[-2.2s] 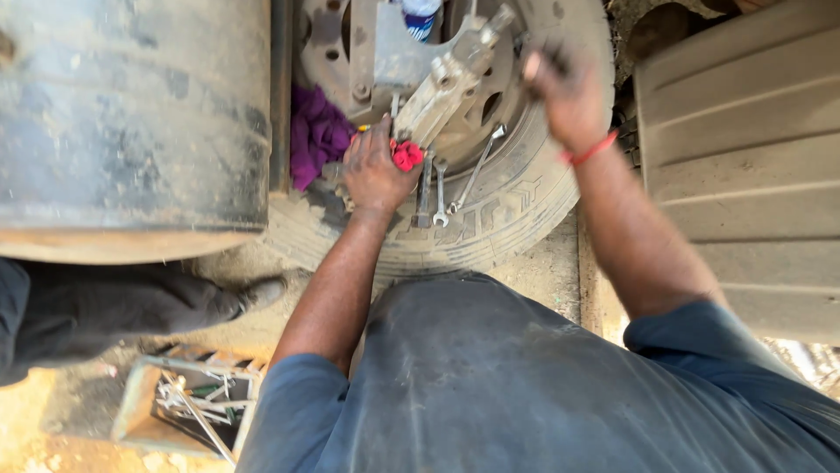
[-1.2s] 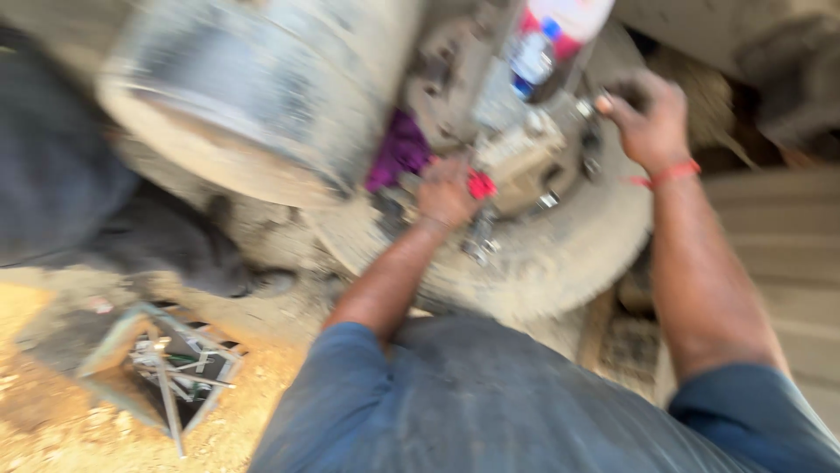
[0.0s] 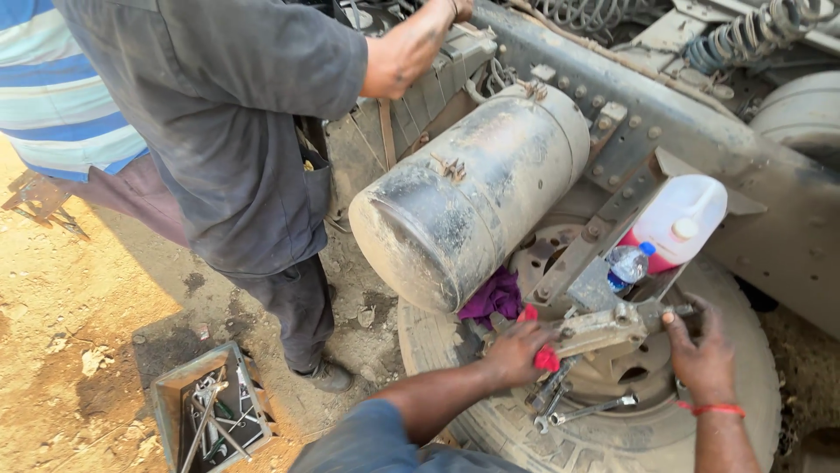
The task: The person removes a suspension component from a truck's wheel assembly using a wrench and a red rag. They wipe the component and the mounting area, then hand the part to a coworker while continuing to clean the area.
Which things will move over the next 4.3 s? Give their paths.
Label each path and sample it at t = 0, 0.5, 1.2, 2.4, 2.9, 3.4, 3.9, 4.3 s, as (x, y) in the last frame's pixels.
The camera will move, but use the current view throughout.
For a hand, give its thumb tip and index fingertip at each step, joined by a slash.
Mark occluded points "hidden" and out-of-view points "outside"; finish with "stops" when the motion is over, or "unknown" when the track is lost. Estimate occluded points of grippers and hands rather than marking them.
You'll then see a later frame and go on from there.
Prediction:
red rag: (545, 356) (468, 233) (460, 248) (471, 244) (468, 235) (478, 239) (490, 241) (496, 235)
cast metal housing with shaft: (597, 330) (587, 339) (640, 344) (604, 353) (604, 354) (594, 346) (592, 349) (599, 345)
small dark metal sleeve: (685, 313) (707, 320) hidden (732, 342) (729, 344) (697, 333) (699, 336) (701, 338)
left hand: (545, 371)/(558, 329) (486, 233)/(483, 199) (469, 257)/(471, 217) (482, 249)/(487, 216) (489, 232)/(485, 205) (492, 238)/(495, 210) (495, 244)/(501, 216) (506, 237)/(509, 215)
right hand: (666, 317)/(690, 297) (685, 320)/(712, 313) (708, 289)/(726, 290) (719, 316)/(715, 322) (712, 317)/(711, 321) (705, 314)/(688, 322) (695, 321)/(702, 319) (686, 336)/(714, 329)

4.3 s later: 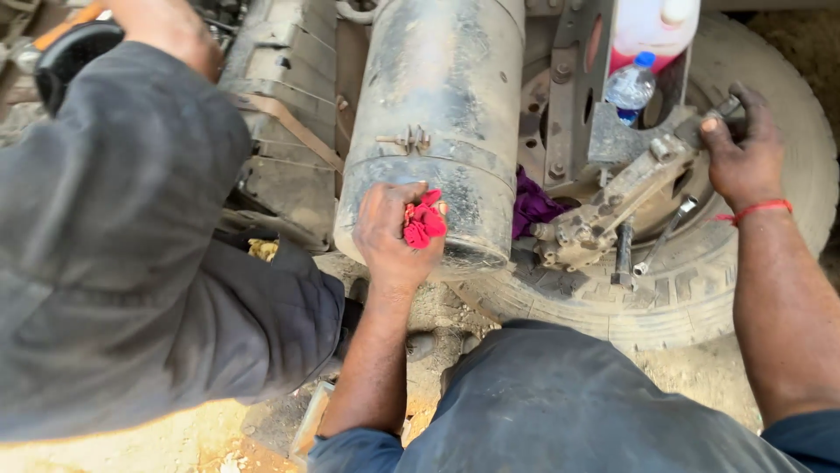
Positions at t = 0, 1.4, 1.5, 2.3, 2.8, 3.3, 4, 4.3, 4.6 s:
red rag: (424, 221) (390, 149) (413, 160) (398, 124) (376, 120) (370, 118) (536, 202) (544, 233) (540, 243)
cast metal housing with shaft: (619, 197) hidden hidden (582, 204) (573, 200) (575, 194) (583, 198) (562, 209) (518, 208)
small dark metal sleeve: (726, 116) hidden hidden (653, 146) (672, 132) (725, 188) (658, 246) stops
left hand: (436, 212)/(420, 191) (412, 147)/(361, 98) (433, 165)/(396, 115) (415, 127)/(405, 109) (390, 124)/(388, 110) (380, 130)/(377, 105) (546, 223)/(559, 192) (574, 246)/(540, 183) (562, 242)/(508, 172)

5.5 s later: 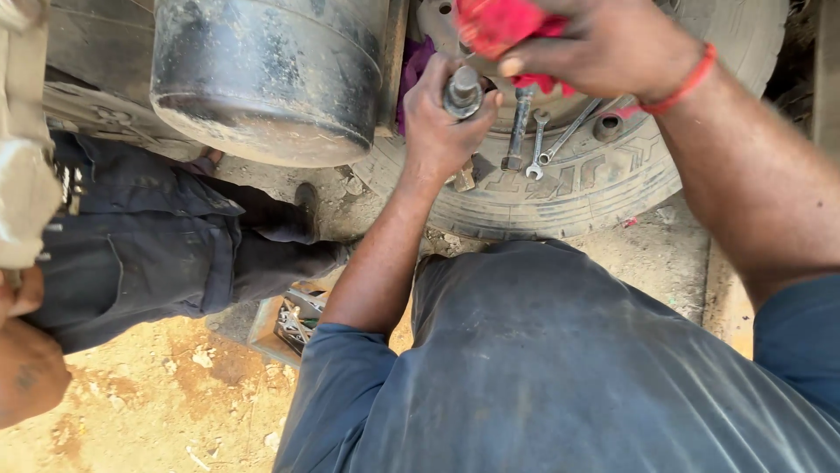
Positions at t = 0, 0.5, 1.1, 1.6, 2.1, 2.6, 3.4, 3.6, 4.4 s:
red rag: (505, 29) (463, 68) (471, 81) (477, 91) (461, 101) (414, 81) (402, 31) (401, 27) (402, 52)
cast metal housing with shaft: (462, 108) (465, 103) (468, 110) (471, 117) (462, 122) (436, 105) (424, 66) (422, 66) (424, 87)
left hand: (494, 94)/(471, 72) (493, 92)/(480, 75) (503, 98)/(481, 67) (505, 114)/(482, 86) (491, 132)/(465, 98) (472, 118)/(449, 76) (447, 58)/(419, 30) (447, 61)/(422, 32) (447, 80)/(425, 56)
right hand: (516, 68)/(505, 42) (472, 77)/(457, 62) (487, 79)/(467, 65) (495, 88)/(474, 69) (476, 113)/(442, 86) (447, 78)/(420, 51) (423, 30)/(410, 13) (422, 32)/(410, 10) (425, 53)/(414, 31)

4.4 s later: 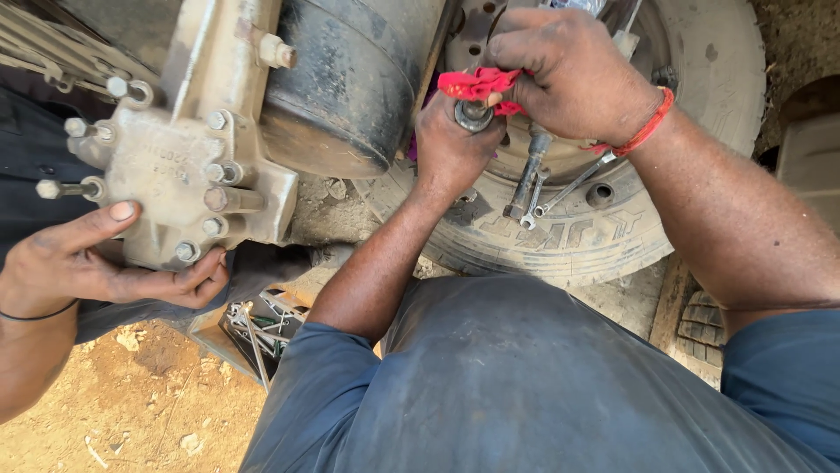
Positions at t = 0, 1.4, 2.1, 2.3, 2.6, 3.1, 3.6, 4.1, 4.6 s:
red rag: (478, 85) (565, 120) (524, 193) (558, 177) (608, 173) (576, 163) (585, 161) (595, 122) (556, 91)
cast metal housing with shaft: (471, 118) (549, 151) (538, 123) (541, 124) (541, 132) (540, 135) (535, 135) stops
left hand: (503, 118)/(488, 92) (564, 187)/(539, 78) (570, 157)/(541, 96) (563, 151)/(545, 97) (568, 157)/(546, 98) (568, 157)/(548, 102) (565, 158)/(539, 98) (557, 170)/(540, 107) (563, 165)/(531, 98)
right hand: (497, 91)/(495, 70) (559, 174)/(554, 113) (534, 207)/(533, 177) (548, 204)/(557, 165) (592, 158)/(603, 137) (565, 146)/(572, 127) (581, 147)/(596, 139) (591, 160)/(601, 93) (557, 91)/(564, 69)

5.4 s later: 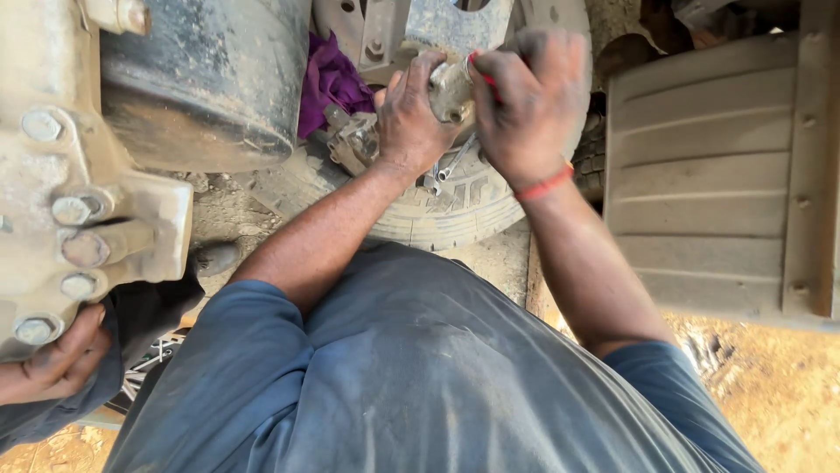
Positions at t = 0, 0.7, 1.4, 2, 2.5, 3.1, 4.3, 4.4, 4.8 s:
red rag: (486, 76) (483, 133) (466, 178) (417, 147) (425, 142) (420, 135) (437, 193) (432, 162) (424, 142)
cast metal housing with shaft: (444, 95) (421, 99) (391, 108) (384, 134) (383, 132) (382, 128) (386, 182) (389, 191) (374, 147)
left hand: (464, 110)/(441, 53) (441, 120)/(418, 64) (421, 124)/(380, 70) (431, 172)/(401, 100) (428, 137)/(399, 105) (427, 136)/(399, 103) (419, 201)/(421, 162) (419, 210)/(425, 168) (417, 149)/(387, 122)
right hand: (482, 75)/(487, 67) (481, 141)/(500, 138) (479, 171)/(479, 162) (396, 133)/(413, 105) (383, 127)/(407, 111) (378, 125)/(404, 110) (404, 199)/(374, 164) (407, 208)/(380, 177) (390, 155)/(375, 118)

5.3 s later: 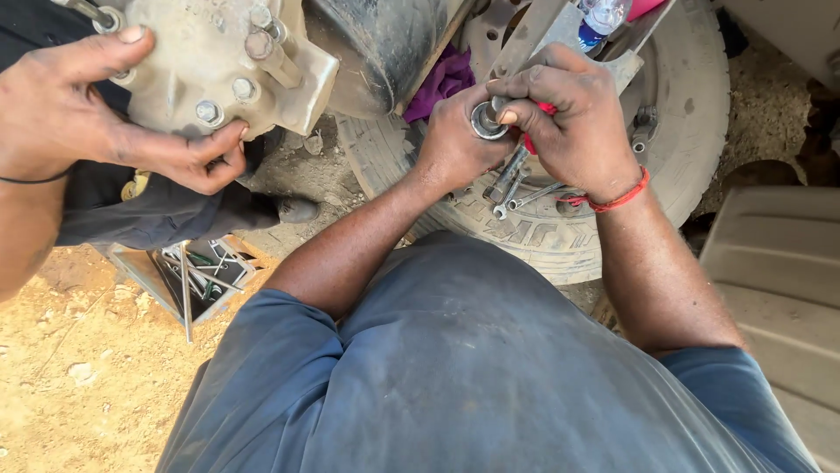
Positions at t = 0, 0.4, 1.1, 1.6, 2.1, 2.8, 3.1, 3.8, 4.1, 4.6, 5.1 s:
red rag: (538, 121) (543, 114) (563, 110) (587, 155) (524, 98) (539, 190) (557, 216) (530, 213) (554, 200) (557, 195) (501, 191)
cast metal housing with shaft: (486, 122) (491, 121) (471, 122) (486, 107) (482, 170) (462, 169) (486, 127) (505, 117) (493, 120) (488, 117) (478, 122)
left hand: (517, 133)/(511, 96) (523, 135)/(514, 99) (494, 84)/(498, 58) (448, 27)/(499, 25) (480, 88)/(497, 57) (495, 160)/(500, 115) (478, 147)/(483, 111) (508, 102)/(511, 69) (505, 108)/(508, 81) (507, 98)/(502, 76) (490, 133)/(495, 88)
right hand: (502, 113)/(501, 86) (503, 111)/(510, 88) (583, 84)/(605, 36) (590, 174)/(609, 162) (524, 113)/(559, 60) (564, 119)/(560, 112) (588, 200)/(583, 194) (520, 210)/(532, 207) (490, 188)/(506, 176) (495, 181)/(509, 175) (489, 183)/(501, 166)

